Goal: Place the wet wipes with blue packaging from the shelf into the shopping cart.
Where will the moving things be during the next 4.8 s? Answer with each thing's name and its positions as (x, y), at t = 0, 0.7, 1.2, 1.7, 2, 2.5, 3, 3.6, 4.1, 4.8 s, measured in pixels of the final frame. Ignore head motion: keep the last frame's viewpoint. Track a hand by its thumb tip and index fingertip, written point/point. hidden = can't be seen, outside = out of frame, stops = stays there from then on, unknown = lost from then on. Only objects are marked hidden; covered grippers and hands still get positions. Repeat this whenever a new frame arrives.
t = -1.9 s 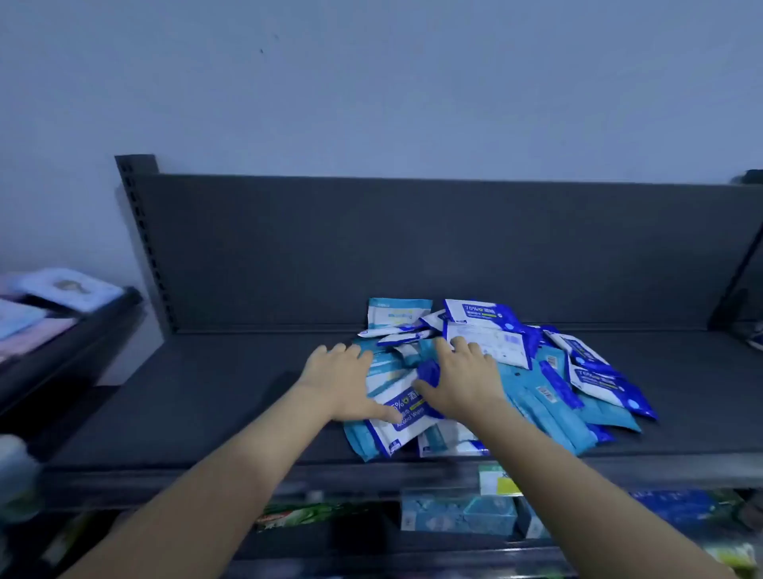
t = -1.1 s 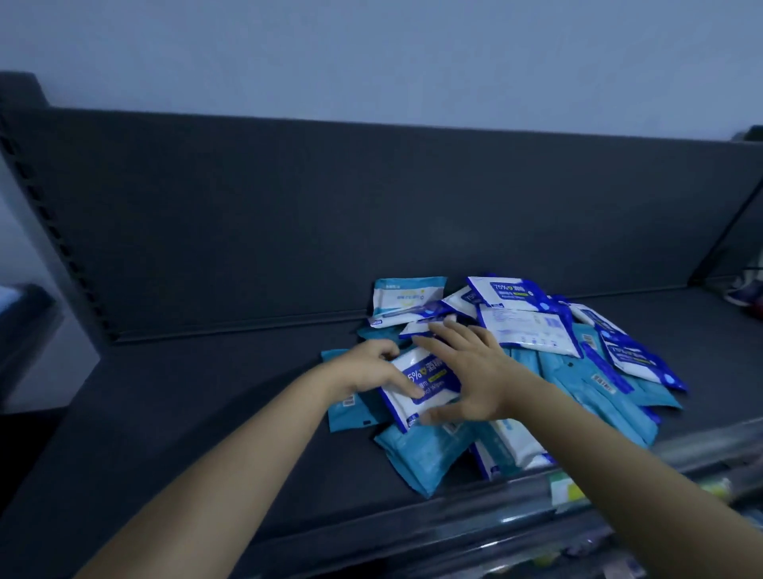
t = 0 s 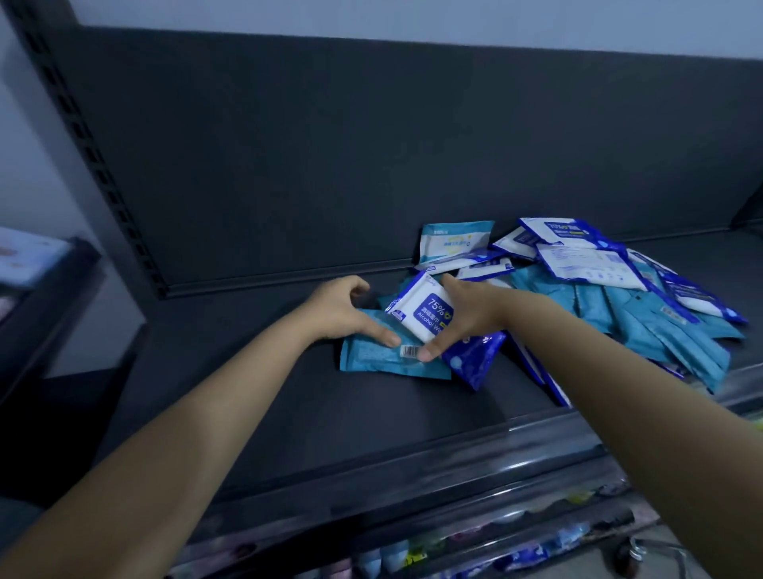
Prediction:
bunch of teal and blue wet wipe packs: (423, 332) (418, 335) (416, 349) (405, 366) (392, 376) (397, 367) (609, 348) outside outside outside
left hand: (400, 342)/(372, 290) (419, 342)/(404, 332) (419, 368)/(400, 291) (389, 420)/(404, 281) (379, 426)/(386, 312) (391, 408)/(392, 343) (692, 435)/(724, 310) outside outside outside
right hand: (420, 361)/(440, 301) (416, 371)/(413, 323) (414, 379)/(420, 275) (416, 396)/(416, 289) (419, 419)/(403, 326) (421, 402)/(413, 340) (708, 403)/(737, 306) outside outside outside

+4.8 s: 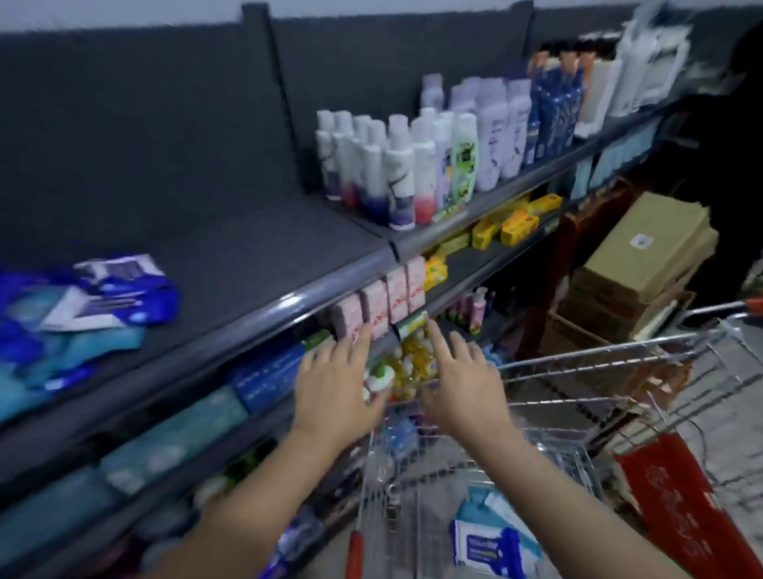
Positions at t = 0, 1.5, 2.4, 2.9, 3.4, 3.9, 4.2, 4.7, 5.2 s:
bunch of blue-white and teal wet wipe packs: outside outside outside outside outside outside (464, 485) (556, 502) (541, 504)
left hand: (393, 384)/(365, 318) outside outside outside outside (63, 433)/(144, 420) (468, 493)/(478, 455) (546, 507)/(532, 449) (421, 350)/(406, 299)
right hand: (415, 378)/(433, 313) outside outside outside outside (136, 371)/(265, 360) (481, 446)/(540, 453) (570, 493)/(602, 517) (447, 344)/(452, 314)

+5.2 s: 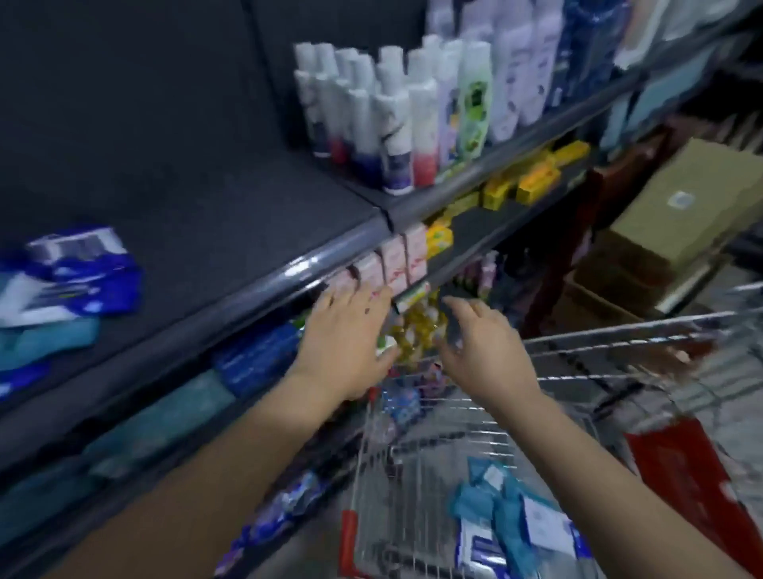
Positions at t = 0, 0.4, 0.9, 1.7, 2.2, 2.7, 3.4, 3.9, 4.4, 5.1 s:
stack of wet wipe packs, teal on top: hidden (81, 310) (81, 310) (81, 310) (131, 307) (86, 279) (79, 301) (77, 286) (246, 282) (543, 491)
left hand: (407, 345)/(391, 284) outside outside (16, 333)/(30, 292) (42, 328)/(59, 284) (26, 223)/(37, 224) outside (20, 224)/(29, 192) (204, 261)/(212, 200) (555, 476)/(531, 428)
right hand: (437, 336)/(445, 300) outside outside (41, 295)/(102, 253) (96, 280)/(160, 260) outside/(56, 246) (15, 293)/(52, 277) outside/(29, 270) (181, 278)/(254, 229) (555, 498)/(575, 464)

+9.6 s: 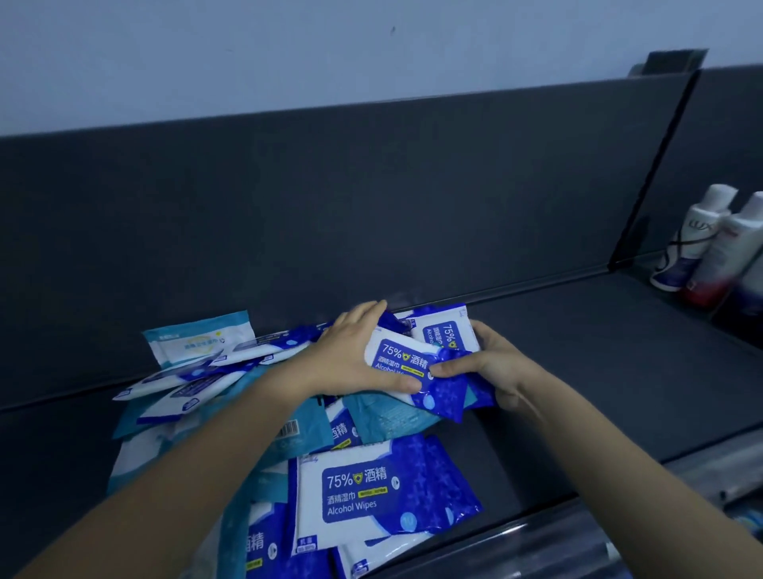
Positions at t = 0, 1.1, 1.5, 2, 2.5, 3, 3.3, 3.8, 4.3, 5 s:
bunch of blue alcohol wipe packs with a teal pack: (420, 368) outside outside outside stops
bunch of blue-white 75% alcohol wipe packs with a teal pack: (370, 497) (370, 497) (370, 497) (370, 497) (370, 497) (370, 497) (356, 512) (348, 510) (270, 543) outside
left hand: (421, 389)/(388, 299) outside outside outside outside/(758, 467) (365, 563)/(334, 450) outside/(303, 465) outside/(174, 484) (223, 554)/(215, 523) outside/(369, 524)
right hand: (431, 382)/(436, 333) outside outside outside outside (380, 525)/(419, 445) (359, 517)/(422, 464) (367, 506)/(379, 464) (282, 534)/(322, 481) outside/(436, 529)

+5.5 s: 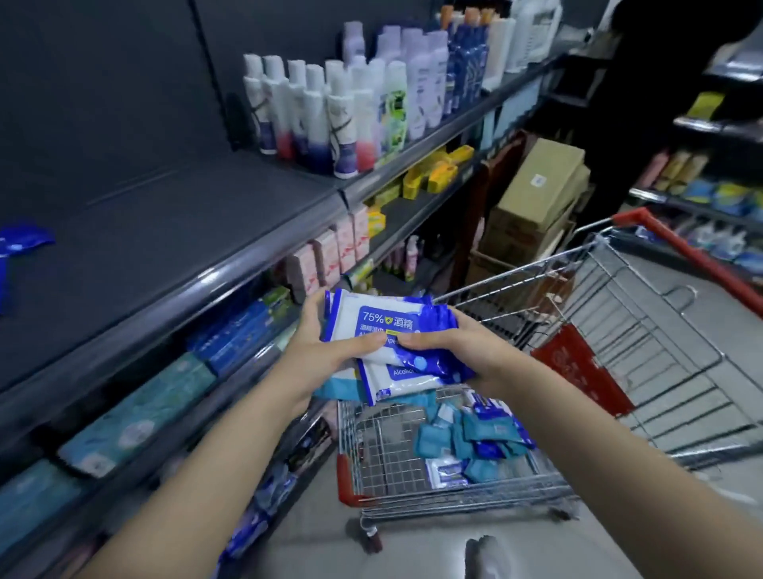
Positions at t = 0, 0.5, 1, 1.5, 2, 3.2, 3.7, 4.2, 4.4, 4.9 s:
bunch of blue-white 75% alcohol wipe packs with a teal pack: (391, 346) (540, 364) (504, 401) (507, 378) hidden hidden hidden hidden hidden hidden
dark blue alcohol wipe packs: outside outside outside outside outside outside outside (31, 317) (37, 316) (26, 318)
left hand: (381, 340)/(343, 294) (505, 364)/(508, 364) (487, 401)/(480, 404) (454, 334)/(426, 310) (90, 338)/outside outside outside outside outside outside
right hand: (401, 347)/(393, 327) (547, 365)/(537, 364) (517, 415)/(525, 416) (467, 333)/(456, 304) (108, 301)/(93, 239) outside outside outside outside outside

